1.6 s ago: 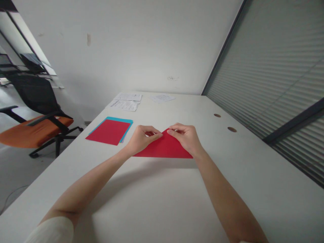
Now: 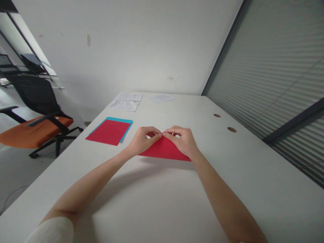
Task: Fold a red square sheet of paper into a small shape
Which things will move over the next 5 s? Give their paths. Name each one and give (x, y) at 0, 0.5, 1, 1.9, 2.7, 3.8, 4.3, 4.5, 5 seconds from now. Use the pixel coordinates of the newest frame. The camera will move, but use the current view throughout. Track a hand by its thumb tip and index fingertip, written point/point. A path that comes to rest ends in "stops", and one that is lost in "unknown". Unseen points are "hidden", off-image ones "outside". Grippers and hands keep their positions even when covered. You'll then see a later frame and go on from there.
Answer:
folded red paper: (164, 149) (162, 151) (163, 149) (163, 151) (163, 151) (163, 147) (163, 149) (158, 143) (148, 134)
left hand: (163, 134)/(163, 137) (162, 133)/(160, 136) (163, 135)/(162, 138) (163, 135)/(162, 137) (163, 134)/(163, 137) (161, 133)/(160, 136) (162, 133)/(162, 136) (155, 128)/(154, 130) (144, 119)/(142, 121)
right hand: (164, 133)/(162, 135) (165, 134)/(163, 135) (164, 133)/(162, 135) (164, 133)/(162, 135) (164, 133)/(163, 135) (165, 133)/(163, 135) (164, 135)/(161, 137) (167, 132)/(166, 131) (175, 136)/(175, 135)

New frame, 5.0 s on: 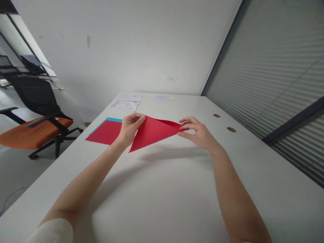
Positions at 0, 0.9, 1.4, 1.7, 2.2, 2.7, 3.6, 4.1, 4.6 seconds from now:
folded red paper: (151, 132) (157, 126) stops
right hand: (178, 133)/(178, 132) (185, 118)/(187, 112) (189, 116)/(186, 116) (191, 114)/(187, 115) (197, 113)/(193, 112) (197, 112)/(196, 112) (198, 112)/(198, 112) stops

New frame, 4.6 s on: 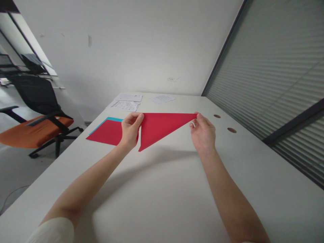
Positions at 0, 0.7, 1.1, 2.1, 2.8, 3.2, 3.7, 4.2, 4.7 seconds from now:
right hand: (197, 114)/(197, 116) (196, 114)/(196, 116) (197, 115)/(198, 116) (192, 117)/(189, 113) (191, 115)/(191, 117) (194, 115)/(193, 118) (195, 114)/(194, 120) stops

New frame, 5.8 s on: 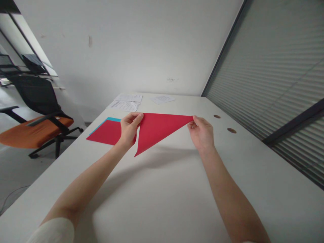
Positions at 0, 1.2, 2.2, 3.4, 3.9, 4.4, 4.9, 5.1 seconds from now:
folded red paper: (156, 128) (157, 130) (159, 130) (157, 130) (157, 129) (153, 128) (162, 144) (162, 146)
left hand: (144, 114)/(142, 116) (145, 119)/(143, 119) (148, 123)/(145, 123) (146, 120)/(143, 121) (147, 121)/(144, 122) (145, 118)/(143, 120) (159, 130)/(161, 132) (161, 132)/(163, 135)
right hand: (192, 116)/(196, 120) (191, 122)/(192, 124) (191, 124)/(191, 126) (189, 124)/(189, 126) (188, 125)/(188, 126) (189, 121)/(189, 121) (164, 133)/(161, 130) (165, 132)/(163, 134)

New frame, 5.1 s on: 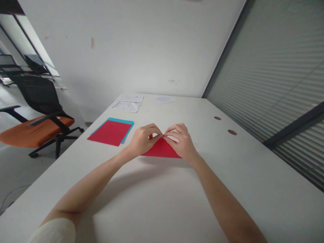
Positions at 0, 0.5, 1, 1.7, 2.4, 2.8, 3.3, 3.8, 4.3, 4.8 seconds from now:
folded red paper: (161, 149) (160, 151) (161, 148) (165, 143) (175, 134) (172, 131) (172, 130) (175, 132) (175, 131) (168, 134)
left hand: (161, 135)/(163, 138) (162, 137)/(162, 135) (160, 136)/(161, 138) (160, 140)/(157, 131) (150, 126)/(146, 128) (149, 122)/(143, 115) (141, 115)/(141, 116) (142, 116)/(141, 117) (143, 117)/(142, 118) (159, 132)/(158, 124)
right hand: (164, 135)/(163, 137) (165, 136)/(162, 140) (164, 137)/(162, 138) (173, 129)/(171, 131) (188, 120)/(189, 122) (189, 121)/(189, 122) (189, 120)/(190, 121) (190, 121)/(190, 121) (189, 121)/(190, 121) (177, 126)/(175, 129)

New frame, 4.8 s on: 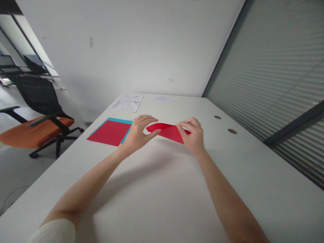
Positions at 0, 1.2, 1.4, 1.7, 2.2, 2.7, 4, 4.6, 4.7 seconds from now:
folded red paper: (170, 132) (164, 145) (163, 143) (163, 146) (163, 144) (163, 143) (166, 133) (162, 139) (162, 139)
left hand: (160, 131)/(159, 123) (161, 132)/(163, 134) (161, 133)/(163, 135) (162, 134)/(164, 133) (163, 131)/(163, 134) (161, 130)/(162, 133) (164, 141)/(164, 141) (162, 149)/(161, 150) (161, 149)/(161, 151)
right hand: (178, 125)/(176, 127) (166, 131)/(165, 133) (166, 131)/(165, 134) (166, 133)/(164, 135) (165, 133)/(164, 136) (164, 134)/(163, 135) (172, 134)/(170, 134) (171, 144)/(165, 140) (168, 143)/(165, 138)

